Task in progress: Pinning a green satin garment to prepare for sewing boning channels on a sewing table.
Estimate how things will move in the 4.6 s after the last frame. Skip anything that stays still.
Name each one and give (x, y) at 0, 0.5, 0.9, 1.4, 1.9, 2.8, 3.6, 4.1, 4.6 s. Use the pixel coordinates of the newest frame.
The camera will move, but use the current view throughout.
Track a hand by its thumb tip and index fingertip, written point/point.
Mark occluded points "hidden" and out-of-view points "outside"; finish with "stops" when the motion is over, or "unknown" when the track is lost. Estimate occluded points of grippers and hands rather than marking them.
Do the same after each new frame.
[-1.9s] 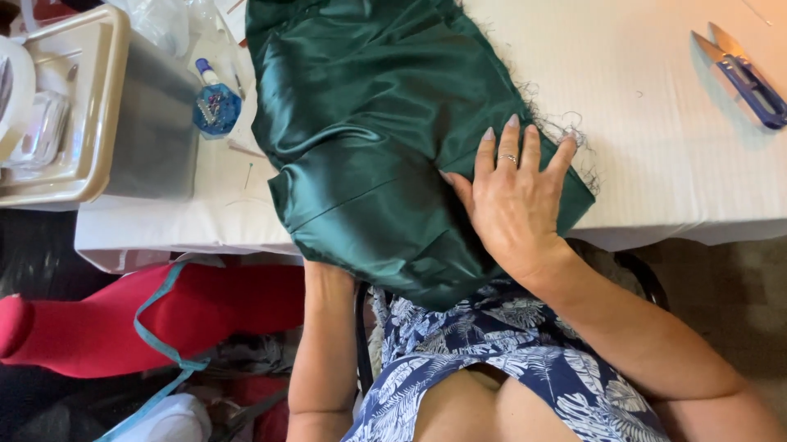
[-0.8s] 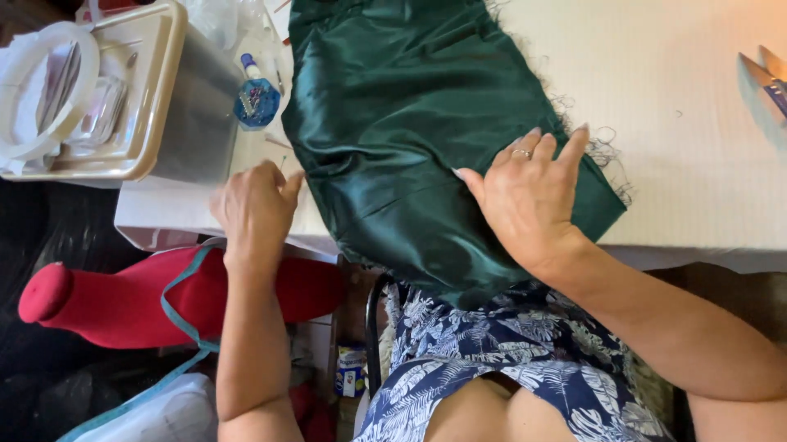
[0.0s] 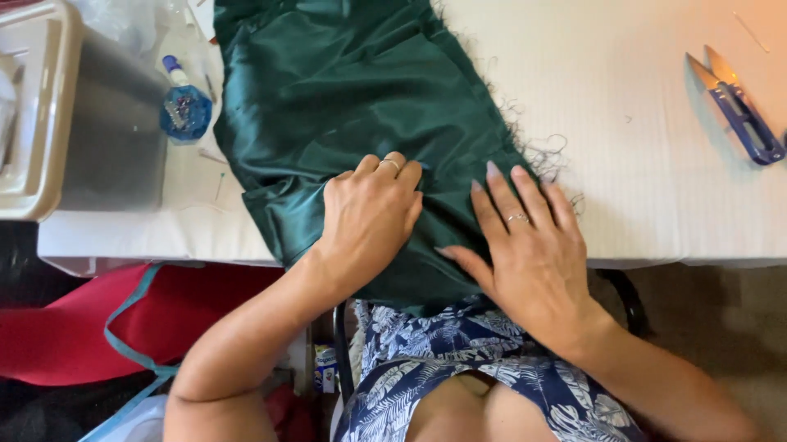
green satin garment: (363, 141) (370, 127) (369, 141) (367, 153) (339, 148) (341, 156) (339, 156) (362, 170) (372, 152)
left hand: (414, 190)/(402, 195) (414, 187)/(415, 171) (419, 196)/(460, 161) (412, 192)/(458, 159) (406, 196)/(453, 153) (408, 188)/(455, 142) (392, 170)/(418, 129) (396, 158)/(425, 114) (403, 129)/(443, 70)
right hand: (444, 246)/(477, 188) (470, 222)/(475, 197) (544, 242)/(553, 204) (543, 262)/(560, 211) (529, 176)/(494, 180) (476, 277)/(487, 269) (461, 225)/(462, 227) (527, 320)/(514, 297) (527, 325)/(533, 304)

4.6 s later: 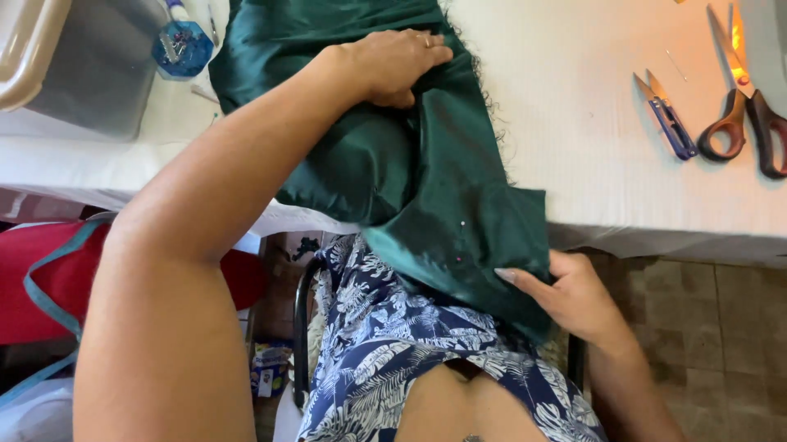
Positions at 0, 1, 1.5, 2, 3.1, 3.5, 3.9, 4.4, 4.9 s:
green satin garment: (381, 110) (378, 116) (371, 118) (384, 94) (373, 105) (380, 101) (373, 99) (365, 96) (376, 106)
left hand: (407, 100)/(451, 51) (427, 95)/(451, 17) (236, 187)/(275, 180) (256, 14)/(280, 15) (257, 33)/(294, 43) (251, 29)/(292, 31) (228, 15)/(270, 10) (177, 16)/outside (202, 36)/(247, 33)
right hand: (508, 279)/(512, 264) (436, 132)/(436, 101) (435, 136)/(431, 106) (410, 135)/(434, 83) (425, 96)/(433, 88) (476, 62)/(497, 74) (499, 21)/(487, 34) (496, 17)/(477, 25) (492, 31)/(469, 38)

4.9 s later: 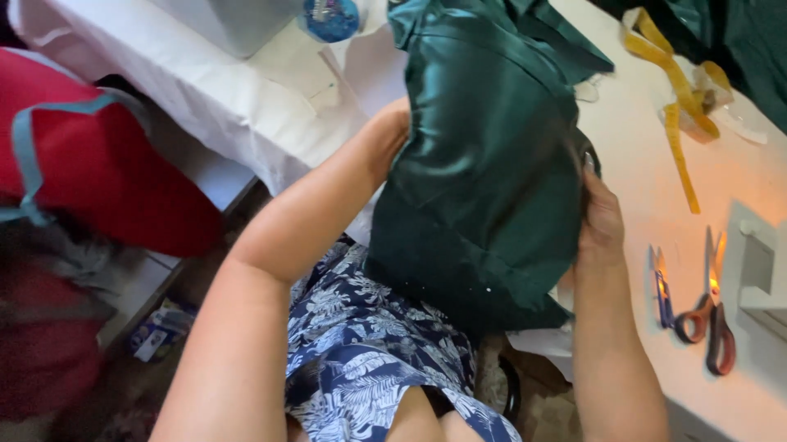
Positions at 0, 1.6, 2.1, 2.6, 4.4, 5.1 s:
green satin garment: (486, 160) (496, 103) (506, 116) (598, 149) (444, 151) (436, 142)
right hand: (592, 158)/(569, 152) (549, 209)/(562, 190) (573, 218)/(572, 196) (648, 193)/(638, 168) (499, 213)/(493, 198) (487, 187)/(476, 181)

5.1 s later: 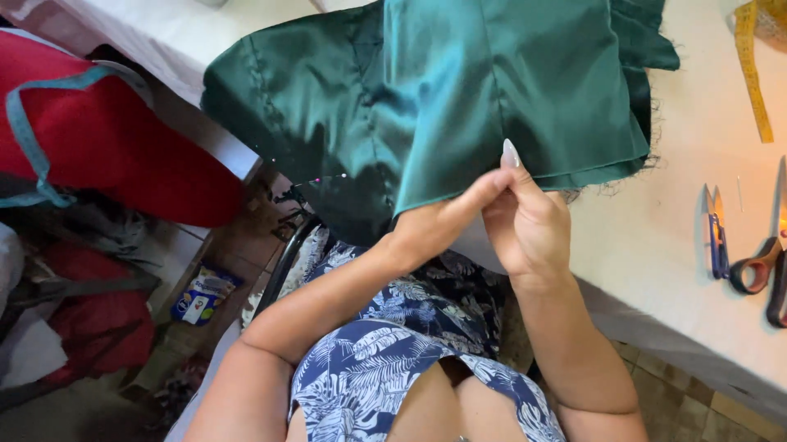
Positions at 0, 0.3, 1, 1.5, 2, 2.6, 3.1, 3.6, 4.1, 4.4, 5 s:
green satin garment: (449, 98) (444, 98) (446, 97) (441, 102) (442, 105) (471, 77) (524, 75) (505, 128) (511, 116) (500, 124) (500, 111)
left hand: (507, 173)/(485, 183) (486, 134)/(477, 130) (474, 154)/(467, 132) (473, 166)/(472, 160) (463, 177)/(462, 187) (460, 188)/(444, 200) (425, 153)/(410, 137) (430, 222)/(436, 232) (431, 212)/(441, 229) (432, 214)/(434, 231) (436, 220)/(436, 240)
right hand: (512, 149)/(498, 142) (535, 141)/(539, 110) (501, 153)/(508, 170) (512, 153)/(506, 135) (485, 179)/(480, 211) (549, 175)/(541, 191) (677, 99)/(716, 70) (575, 134)/(570, 112) (422, 137)/(409, 132) outside outside

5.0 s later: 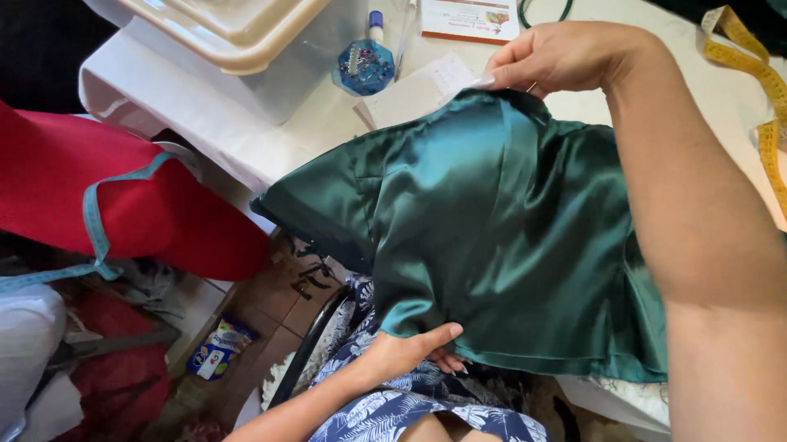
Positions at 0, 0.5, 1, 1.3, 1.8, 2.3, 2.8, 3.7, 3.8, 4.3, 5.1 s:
green satin garment: (529, 233) (529, 236) (521, 241) (526, 237) (520, 247) (492, 264) (494, 261) (499, 260) (499, 259) (497, 260) (500, 254)
left hand: (463, 328)/(463, 346) (464, 327)/(464, 346) (463, 325)/(463, 344) (463, 326)/(465, 347) (464, 330)/(461, 345) (464, 337)/(470, 331) (459, 322)/(468, 305) (440, 309)/(471, 314) (440, 308)/(469, 310) (434, 298)/(464, 305) (429, 291)/(458, 294)
right hand: (483, 82)/(490, 98) (461, 69)/(467, 99) (442, 74)/(458, 111) (445, 106)/(449, 109) (448, 81)/(438, 106) unknown

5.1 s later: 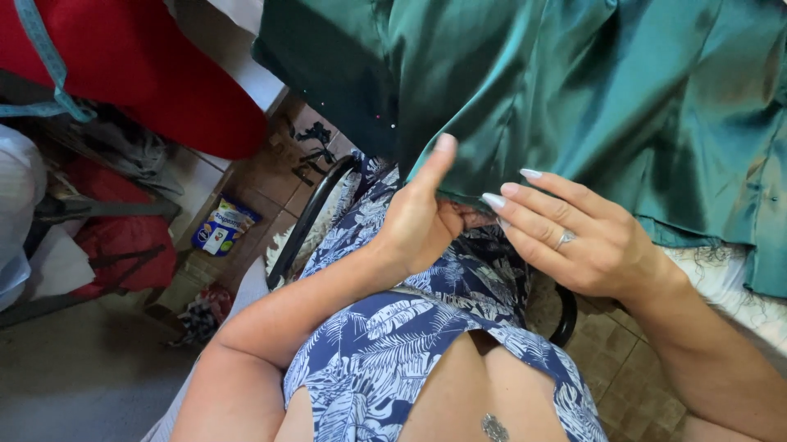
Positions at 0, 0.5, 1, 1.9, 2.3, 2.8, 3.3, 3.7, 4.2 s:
green satin garment: (566, 88) (562, 90) (560, 90) (599, 69) (582, 71) (560, 81) (551, 85) (543, 89) (541, 88)
left hand: (454, 147)/(490, 155) (483, 201)/(499, 204) (490, 210)/(495, 222) (490, 171)/(486, 151) (479, 181)/(483, 158) (476, 191)/(466, 153) (477, 195)/(473, 159) (476, 186)/(464, 140) (477, 185)/(469, 152)
right hand: (512, 239)/(506, 231) (509, 209)/(507, 198) (508, 218)/(500, 212) (522, 162)/(519, 141) (477, 158)/(491, 110) (482, 181)/(483, 128) (486, 197)/(480, 138) (477, 223)/(480, 138) (517, 222)/(511, 204)

